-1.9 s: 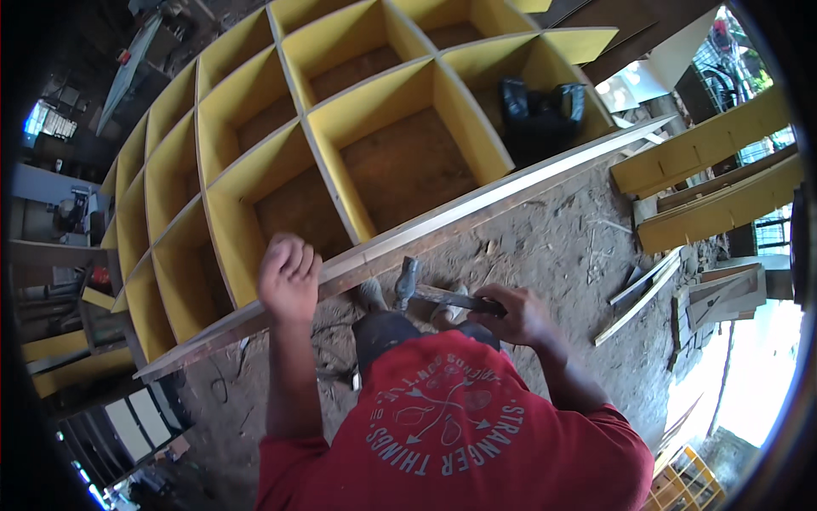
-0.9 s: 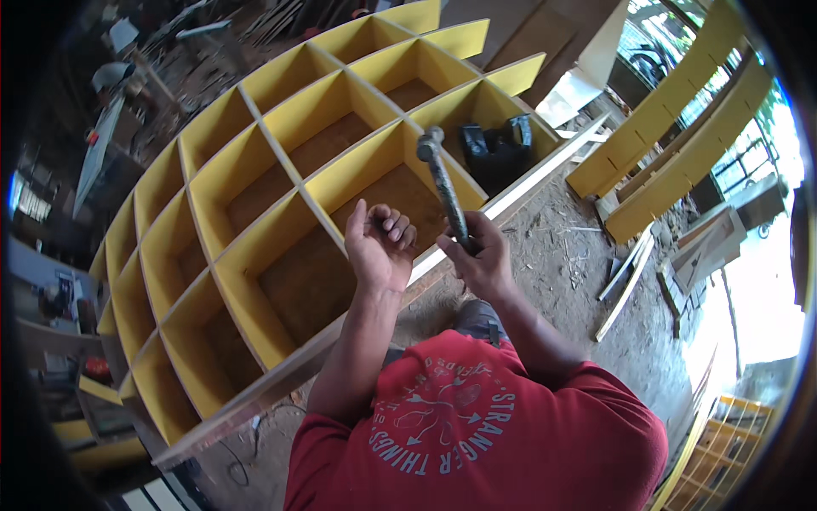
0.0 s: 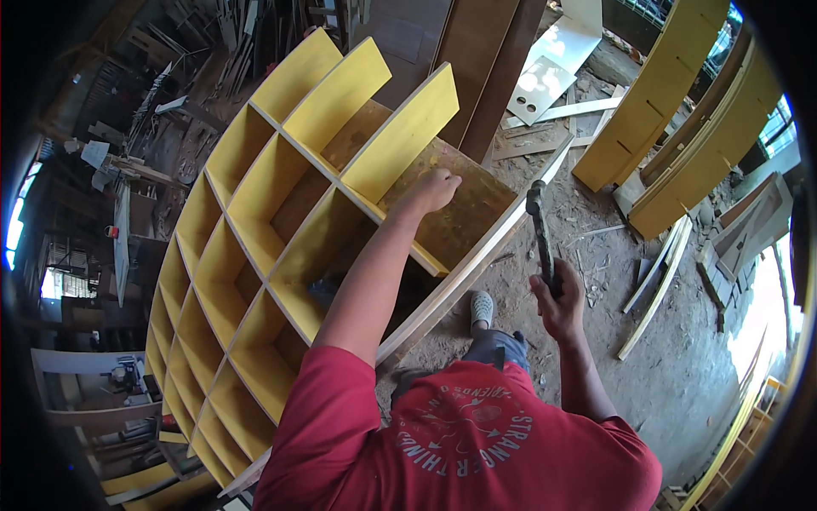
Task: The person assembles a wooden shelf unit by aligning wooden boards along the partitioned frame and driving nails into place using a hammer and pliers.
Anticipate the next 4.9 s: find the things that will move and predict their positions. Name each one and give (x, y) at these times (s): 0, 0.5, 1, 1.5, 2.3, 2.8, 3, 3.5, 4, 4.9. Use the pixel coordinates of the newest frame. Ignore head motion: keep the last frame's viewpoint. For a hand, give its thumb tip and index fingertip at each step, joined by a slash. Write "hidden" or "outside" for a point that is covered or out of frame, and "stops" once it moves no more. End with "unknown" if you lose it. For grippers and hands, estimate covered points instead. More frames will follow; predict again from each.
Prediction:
metal hammer: (541, 235) (455, 211) (342, 481) outside outside outside (245, 509) (225, 498) (204, 502) outside
dark pincer pliers: hidden hidden hidden hidden (229, 480) (229, 480) (236, 471) (212, 479) (190, 508) outside
left hand: (459, 177)/(449, 185) (392, 248)/(376, 216) (329, 482)/(331, 478) outside (397, 506)/(409, 509) outside (244, 507)/(251, 509) (223, 496)/(225, 493) outside/(206, 503) outside
right hand: (533, 278)/(542, 266) (461, 271)/(465, 246) (377, 480)/(360, 465) outside/(335, 506) (242, 504)/(241, 501) (231, 474)/(230, 468) (247, 470)/(244, 463) (222, 480)/(215, 470) (199, 509)/(192, 498) outside

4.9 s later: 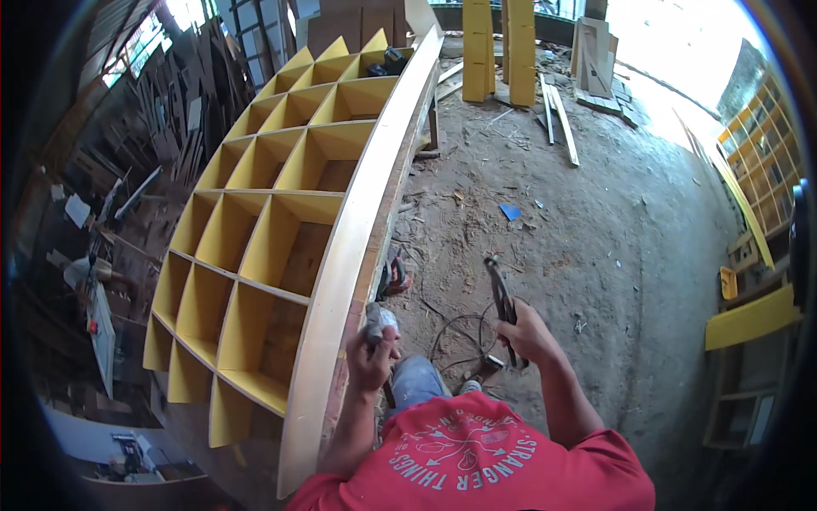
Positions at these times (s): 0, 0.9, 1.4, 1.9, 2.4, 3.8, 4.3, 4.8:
metal hammer: (375, 335) (367, 156) (369, 161) (370, 159) (372, 161) (369, 151) stops
dark pincer pliers: (504, 309) (425, 150) (408, 148) (409, 145) (408, 146) (427, 129) (429, 119) (386, 103)
long yellow and white board: (357, 224) (357, 224) (383, 171) (383, 165) (383, 160) (383, 146) (387, 141) (387, 138)
left hand: (389, 329)/(394, 337) (353, 132)/(363, 146) (360, 140)/(364, 160) (363, 139)/(366, 158) (363, 139)/(365, 160) (375, 138)/(370, 153) stops
right hand: (495, 324)/(497, 317) (429, 154)/(428, 155) (417, 150)/(419, 158) (418, 145)/(425, 149) (414, 144)/(420, 152) (433, 123)/(442, 126) (425, 116)/(435, 120) (386, 98)/(384, 103)

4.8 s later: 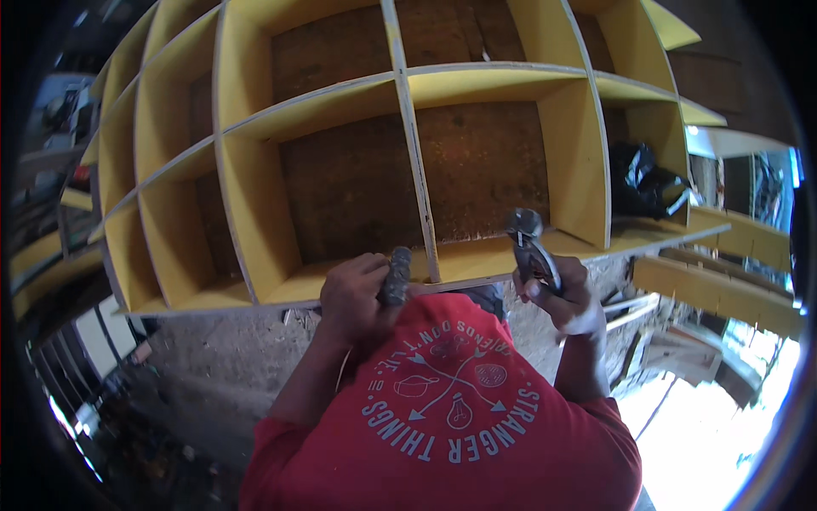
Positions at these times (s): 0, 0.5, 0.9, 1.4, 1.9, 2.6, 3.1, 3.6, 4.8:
metal hammer: (393, 284) (401, 274) (388, 280) (361, 281) (456, 227) (509, 290) (509, 300) (499, 320) (489, 310)
dark pincer pliers: (534, 253) (489, 219) (486, 212) (492, 173) (501, 197) stops
small nail: hidden (428, 211) (404, 234) hidden hidden (434, 282) (430, 275) (431, 278) (434, 281)
left hand: (415, 289)/(389, 285) (443, 239)/(418, 205) (406, 232)/(407, 222) (382, 236)/(373, 225) (448, 285)/(425, 254) (433, 279)/(432, 273) (428, 271)/(428, 266) (428, 272)/(427, 265) (420, 293)/(407, 279)
right hand: (524, 284)/(519, 271) (512, 262)/(478, 213) (513, 258)/(476, 203) (501, 198)/(496, 172) (506, 309)/(492, 289) (546, 309)/(549, 289) (541, 322)/(544, 302) (533, 337)/(537, 322) (529, 326)/(519, 301)

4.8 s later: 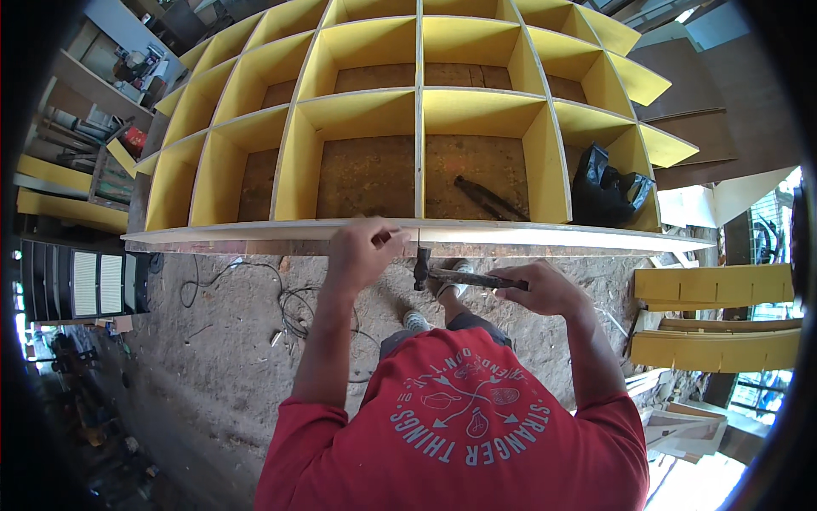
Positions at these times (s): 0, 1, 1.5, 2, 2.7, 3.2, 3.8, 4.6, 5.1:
metal hammer: (465, 277) (458, 286) (451, 280) (466, 281) (469, 232) (466, 238) (473, 252) (476, 266) (474, 263)
left hand: (405, 243)/(397, 235) (410, 238)/(432, 211) (412, 233)/(437, 204) (410, 237)/(425, 203) (407, 231)/(427, 196) (410, 234)/(424, 203) (416, 236)/(424, 212) (410, 244)/(420, 224) (414, 237)/(424, 215)
right hand: (502, 296)/(493, 274) (496, 288)/(483, 275) (489, 285)/(480, 271) (505, 298)/(493, 276) (498, 267)/(501, 252) (492, 275)/(499, 267) (502, 279)/(504, 260) (512, 269)/(503, 250) (509, 276)/(507, 258)

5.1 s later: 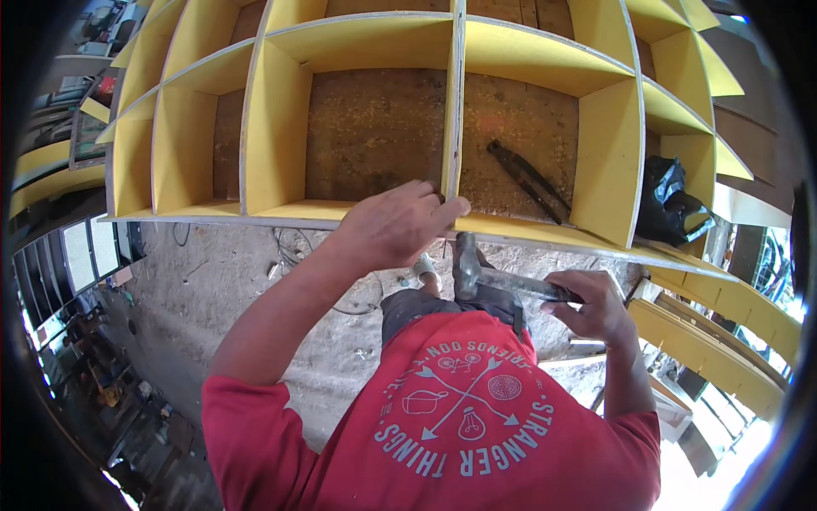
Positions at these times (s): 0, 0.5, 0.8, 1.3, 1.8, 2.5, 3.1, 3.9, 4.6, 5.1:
metal hammer: (508, 281) (477, 297) (486, 288) (470, 333) (462, 325) (481, 287) (483, 268) (491, 266) (466, 322) (476, 282)
left hand: (437, 236)/(452, 210) (429, 226)/(454, 201) (428, 225)/(453, 201) (428, 222)/(452, 198) (430, 223)/(453, 199) (428, 224)/(453, 198) (431, 219)/(456, 192) (422, 221)/(469, 154) (417, 186)/(431, 112) (418, 182)/(435, 115)
right hand: (545, 310)/(548, 284) (523, 324)/(507, 303) (526, 319)/(514, 298) (515, 334)/(500, 316) (511, 332)/(493, 318) (525, 306)/(510, 285) (523, 310)/(509, 287) (529, 288)/(516, 260) (511, 326)/(494, 307) (514, 306)/(502, 282)

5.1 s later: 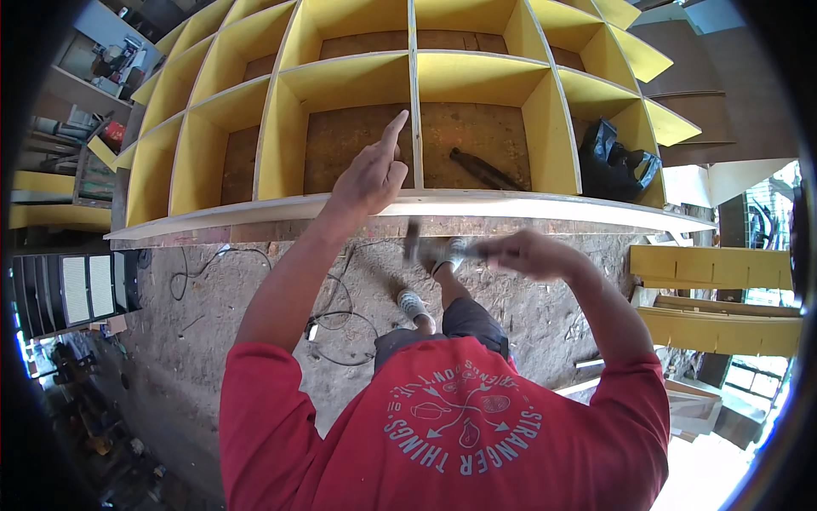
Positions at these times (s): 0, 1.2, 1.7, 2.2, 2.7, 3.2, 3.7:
metal hammer: (452, 249) (486, 204) (569, 132) (585, 143) (603, 153) (649, 302) (667, 286)
left hand: (392, 165)/(400, 115) (410, 200)/(416, 136) (408, 178)/(377, 133) (371, 184)/(375, 171) (372, 185)/(376, 177) (604, 197)/(610, 194) (663, 174)/(662, 172)
right hand: (490, 264)/(476, 247) (528, 235)/(511, 220) (552, 158)/(556, 142) (559, 162)/(576, 151) (571, 164)/(588, 154) (630, 306)/(632, 297) (648, 295)/(650, 291)

